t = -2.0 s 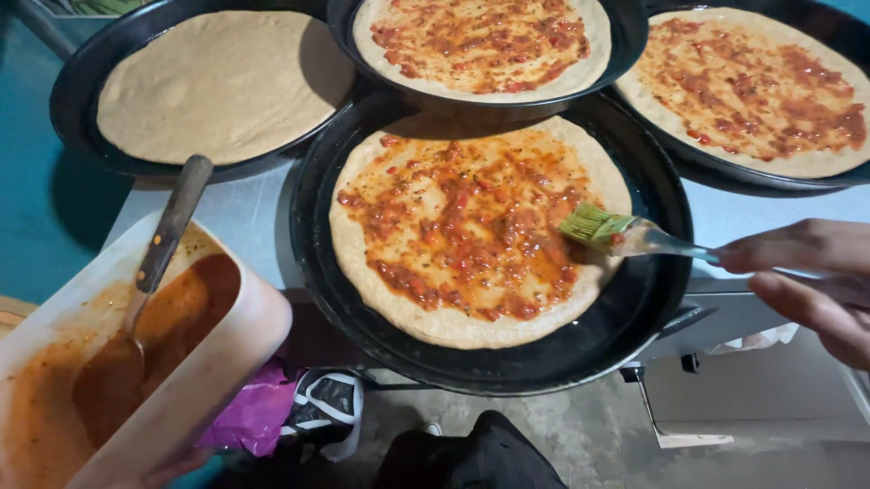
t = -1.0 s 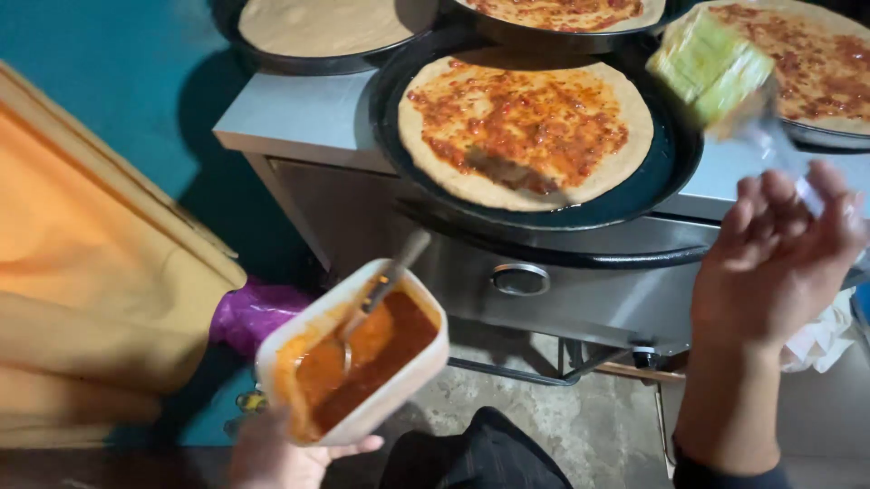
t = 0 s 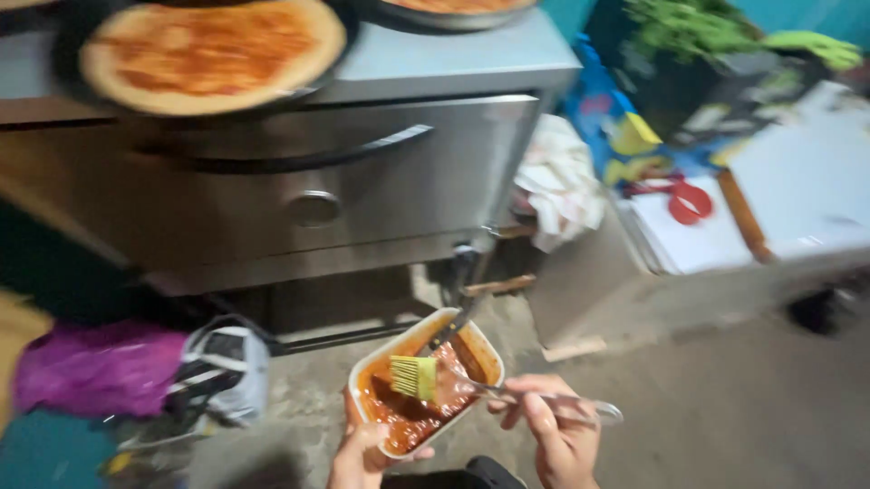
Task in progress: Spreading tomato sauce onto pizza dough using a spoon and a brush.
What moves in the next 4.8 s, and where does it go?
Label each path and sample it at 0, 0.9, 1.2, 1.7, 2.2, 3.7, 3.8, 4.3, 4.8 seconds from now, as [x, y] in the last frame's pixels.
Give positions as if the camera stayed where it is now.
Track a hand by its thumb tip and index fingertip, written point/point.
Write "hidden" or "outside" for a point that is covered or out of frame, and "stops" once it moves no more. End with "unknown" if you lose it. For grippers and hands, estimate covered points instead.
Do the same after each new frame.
white plastic sauce container: [426, 384] [699, 424] [677, 420] [557, 433] [314, 452] outside outside outside outside
metal spoon with dark handle: [446, 333] [712, 386] [690, 377] [557, 381] [288, 424] outside outside outside outside
green silicone brush with clear handle: [492, 393] outside outside outside outside outside outside outside outside
left hand: [383, 430]/[378, 362] [677, 464]/[639, 402] [659, 467]/[624, 409] outside/[494, 432] outside/[258, 454] outside outside outside outside
right hand: [535, 396]/[517, 383] outside outside outside [336, 442]/[305, 433] outside outside outside outside

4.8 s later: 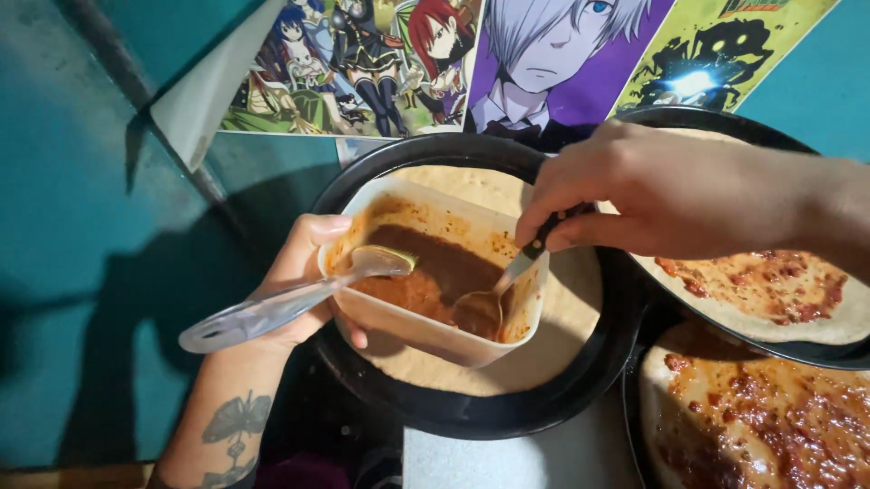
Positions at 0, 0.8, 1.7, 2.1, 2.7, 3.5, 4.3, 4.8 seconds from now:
white plastic sauce container: [435, 272] [391, 250] [358, 276] [416, 280] [432, 275] [339, 263] [342, 271] [401, 205]
metal spoon with dark handle: [523, 261] [551, 190] [559, 154] [483, 226] [502, 261] [553, 177] [541, 159] [517, 145]
green silicone brush with clear handle: [302, 296] [262, 275] [229, 350] [307, 358] [366, 337] [260, 319] [258, 339] [317, 242]
left hand: [332, 218]/[394, 237] [290, 210]/[361, 217] [238, 256]/[315, 248] [310, 256]/[372, 274] [334, 240]/[393, 241] [233, 240]/[304, 245] [226, 248]/[300, 256] [284, 157]/[362, 165]
right hand: [551, 255]/[524, 247] [603, 195]/[579, 188] [611, 168]/[592, 140] [553, 222]/[502, 206] [533, 254]/[504, 249] [598, 179]/[577, 173] [608, 152]/[588, 133] [528, 126]/[511, 127]

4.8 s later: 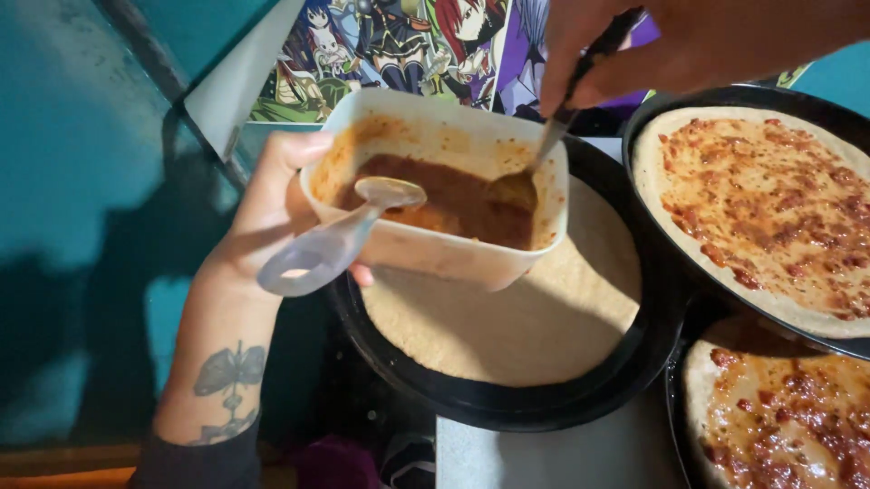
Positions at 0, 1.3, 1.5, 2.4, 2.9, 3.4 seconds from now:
white plastic sauce container: [435, 190] [325, 251] [287, 261] [395, 264] [394, 256] [382, 241]
metal spoon with dark handle: [557, 125] [589, 178] [583, 203] [550, 156] [437, 200] hidden
green silicone brush with clear handle: [351, 228] [247, 315] [198, 339] [330, 319] [384, 275] [499, 208]
left hand: [318, 142]/[394, 150] [214, 225]/[297, 226] [164, 244]/[261, 238] [279, 236]/[354, 240] [277, 242]/[364, 225] [272, 243]/[350, 214]
right hand: [570, 104]/[551, 105] [640, 174]/[617, 166] [620, 207]/[603, 191] [603, 149]/[577, 131] [486, 266]/[398, 199] [456, 279]/[426, 256]

